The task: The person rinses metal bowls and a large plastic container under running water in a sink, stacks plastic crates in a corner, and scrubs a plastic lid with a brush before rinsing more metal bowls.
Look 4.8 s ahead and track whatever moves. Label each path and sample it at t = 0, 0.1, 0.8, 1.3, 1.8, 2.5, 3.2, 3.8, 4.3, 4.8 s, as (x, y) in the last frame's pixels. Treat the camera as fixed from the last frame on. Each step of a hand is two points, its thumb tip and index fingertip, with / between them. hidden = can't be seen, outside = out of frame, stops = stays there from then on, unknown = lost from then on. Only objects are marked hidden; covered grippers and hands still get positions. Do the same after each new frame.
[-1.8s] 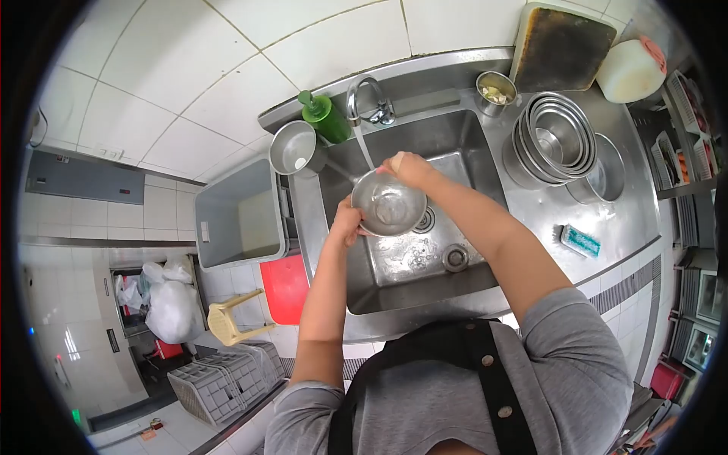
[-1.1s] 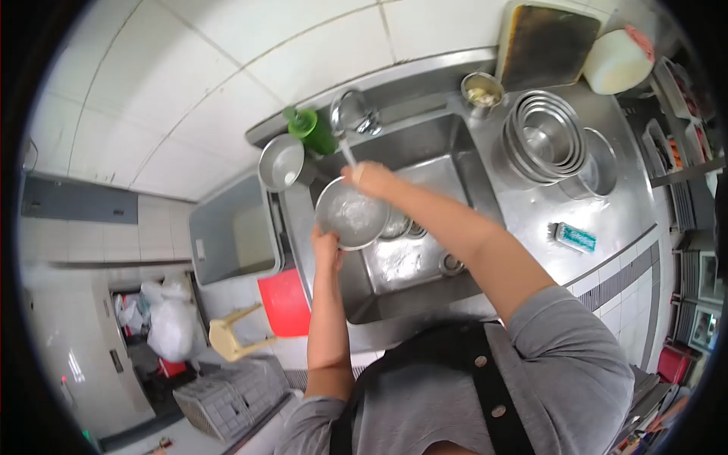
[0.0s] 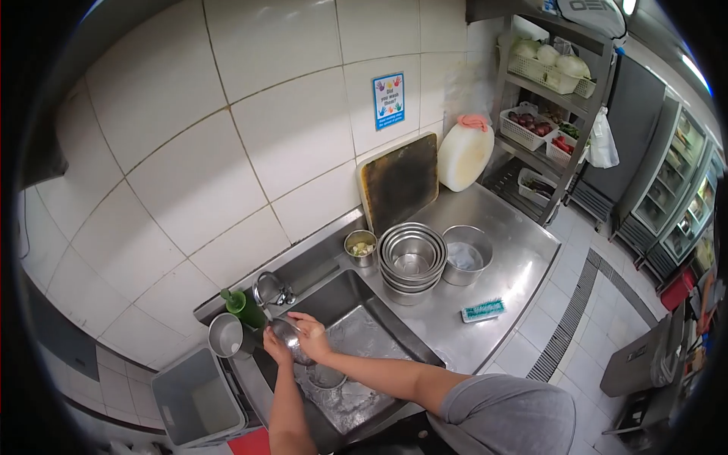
shallow steel bowl: (290, 339) (296, 340) (304, 336) (308, 337) (301, 349) (304, 349) (301, 315) (302, 326) (298, 352) (321, 357)
left hand: (268, 327)/(272, 326) (270, 329)/(277, 333) (286, 318)/(280, 323) (281, 321)/(283, 324) (287, 323)/(286, 324) (291, 324)/(290, 322) (311, 338)/(305, 336) (284, 330)/(289, 330) (277, 357)/(279, 338) (309, 356)/(311, 355)
right hand: (300, 329)/(303, 332) (309, 335)/(313, 338) (320, 327)/(310, 319) (321, 326)/(315, 324) (315, 338)/(315, 334) (319, 336)/(321, 334) (315, 316)/(322, 323) (320, 330)/(319, 328) (304, 336)/(302, 329) (336, 344)/(314, 330)

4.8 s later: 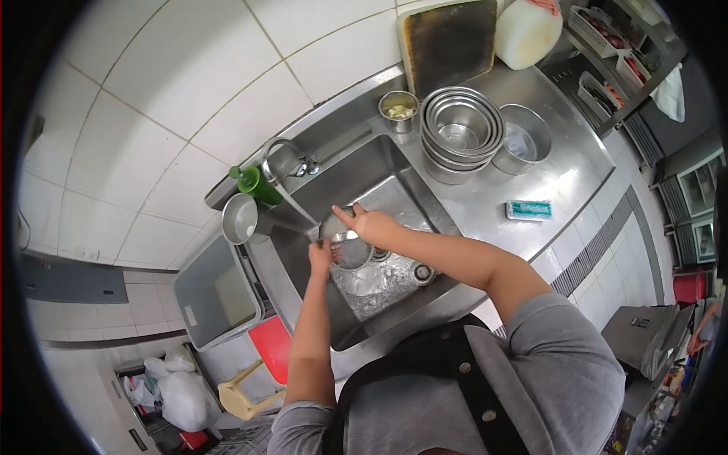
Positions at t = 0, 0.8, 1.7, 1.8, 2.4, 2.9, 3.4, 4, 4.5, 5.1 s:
shallow steel bowl: (344, 238) (461, 116) (465, 119) (465, 119) (465, 119) (465, 119) (465, 119) (465, 119) (465, 119) hidden
deep steel bowl: (345, 256) (345, 256) (351, 247) (351, 243) (347, 232) (334, 225) (344, 235) (363, 229) (418, 131) (469, 103)
left hand: (331, 236)/(333, 235) (347, 258)/(349, 260) (350, 264)/(350, 266) (349, 260)/(347, 260) (335, 236)/(335, 233) (309, 229)/(309, 224) (313, 234)/(314, 239) (337, 231)/(338, 227) (363, 146)/(359, 135) (434, 120)/(422, 105)
right hand: (361, 226)/(337, 208) (494, 111)/(499, 111) (517, 241)/(513, 233) (515, 239)/(511, 230) (515, 225)/(511, 216) (522, 222)/(518, 217) (527, 224)/(524, 222) (491, 225)/(488, 221) (482, 198)/(478, 194) (531, 215)/(528, 211)

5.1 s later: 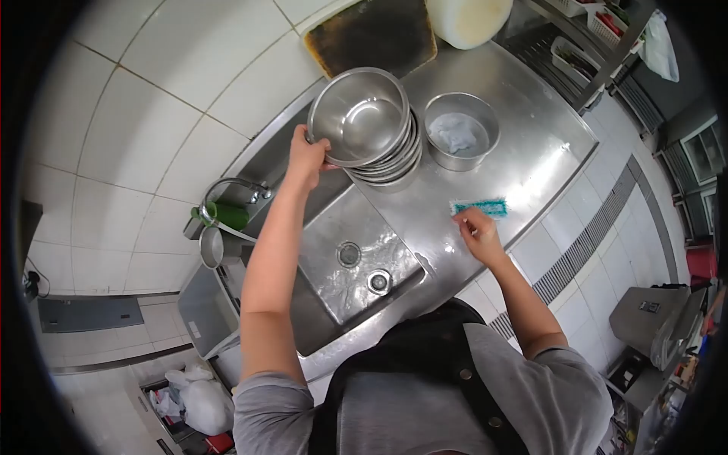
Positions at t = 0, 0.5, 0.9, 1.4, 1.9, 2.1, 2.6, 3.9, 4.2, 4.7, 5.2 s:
large gray plastic bin: (207, 309) (207, 309) (207, 309) (207, 309) (207, 309) (207, 309) (207, 309) (240, 367) (250, 361) (208, 390) (216, 342)
left hand: (328, 143)/(318, 129) (263, 181)/(279, 190) (251, 212)/(255, 210) (258, 203)/(260, 205) (256, 203)/(251, 201) (302, 261)/(300, 258) (224, 338)/(223, 345) (252, 413)/(264, 410) (258, 411)/(257, 412) outside (122, 356)/(119, 339)
right hand: (463, 223)/(458, 219) (492, 164)/(490, 151) (466, 134)/(464, 126) (421, 255)/(413, 251) (410, 268)/(401, 262) (373, 237)/(363, 233) (330, 318)/(321, 317) (250, 335)/(233, 319) (261, 329)/(255, 319) (230, 346)/(224, 340) (281, 272)/(285, 291)

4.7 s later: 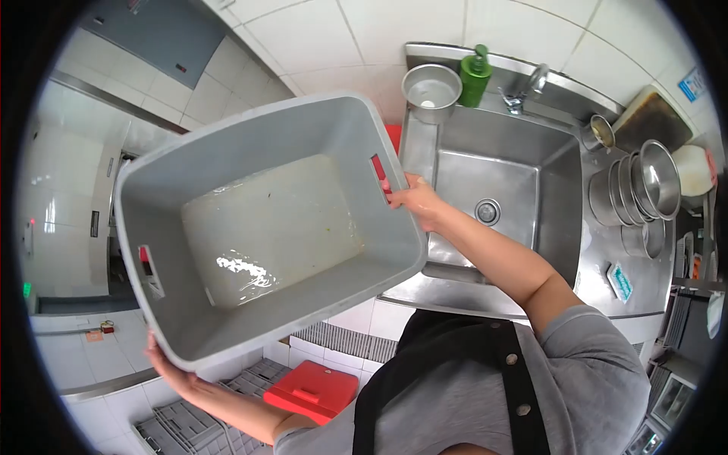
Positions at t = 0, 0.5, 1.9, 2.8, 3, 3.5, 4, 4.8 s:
large gray plastic bin: (271, 227) (406, 187) (521, 189) (517, 190) (509, 184) (521, 185) (521, 177) (518, 179)
chrome faucet handle: (514, 102) (514, 102) hidden hidden hidden hidden hidden (522, 87)
left hand: (143, 348)/(151, 326) (709, 170)/(619, 59) (578, 233)/(485, 131) (544, 280)/(502, 209) (522, 225)/(493, 203) (490, 213)/(472, 194) (496, 204)/(459, 170) (498, 196)/(466, 160)
right hand: (393, 203)/(387, 190) (515, 190)/(483, 203) (613, 197)/(599, 170) (581, 201)/(586, 188) (571, 196)/(577, 185) (550, 95)/(546, 86) (490, 101)/(483, 98) (519, 92)/(514, 95)

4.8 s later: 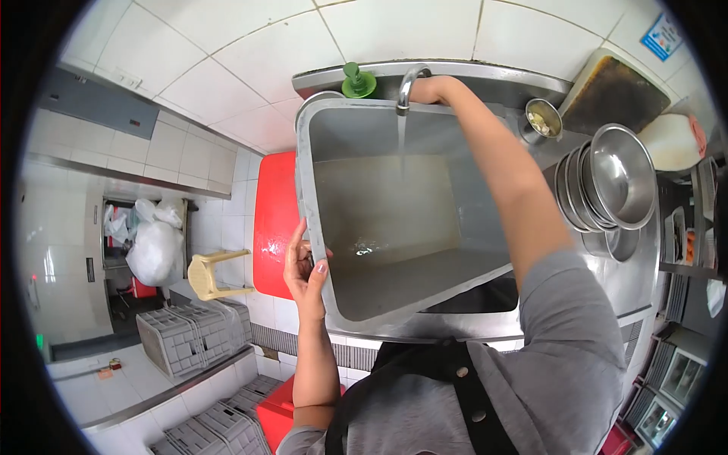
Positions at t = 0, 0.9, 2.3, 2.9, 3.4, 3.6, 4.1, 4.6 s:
large gray plastic bin: (404, 212) (430, 228) (425, 224) (423, 220) (427, 221) (425, 221) (414, 204) (421, 210)
chrome faucet handle: (419, 93) (424, 107) stops
left hand: (327, 262)/(305, 223) (331, 172)/(319, 148) (333, 170)/(321, 147) (331, 179)/(319, 146) (334, 180)/(325, 149) stops
right hand: (403, 105)/(405, 107) (384, 133)/(364, 139) (407, 133)/(387, 131) (395, 135)/(379, 140) (407, 120)/(380, 120) (411, 143)/(401, 144) (357, 172)/(389, 166) (403, 246)/(384, 227)

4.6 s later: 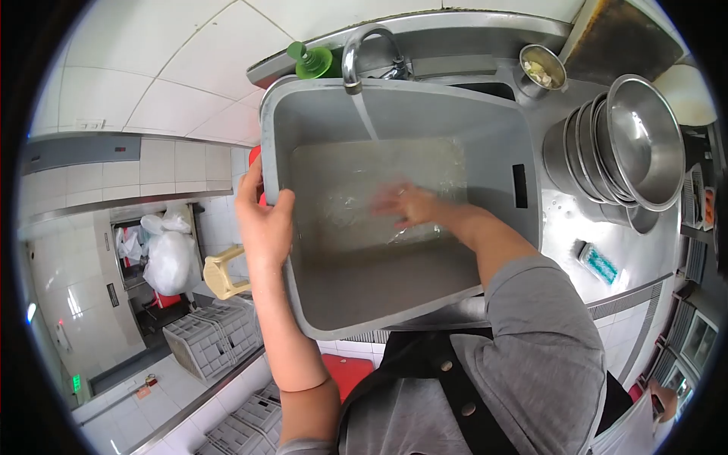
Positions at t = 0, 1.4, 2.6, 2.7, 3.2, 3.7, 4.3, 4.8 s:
large gray plastic bin: (396, 205) (391, 204) (413, 211) (412, 209) (348, 279) (282, 299) (287, 313) (281, 307)
left hand: (285, 193)/(270, 157) (283, 195)/(269, 158) (282, 244)/(295, 252) (276, 233)/(289, 241) (88, 293)/(131, 297) unknown
right hand: (399, 229)/(375, 211) (440, 230)/(415, 211) (526, 203)/(542, 190) (523, 198)/(538, 187) (486, 190)/(491, 160) (418, 243)/(421, 218) (394, 293)/(393, 272) (401, 284)/(399, 264)

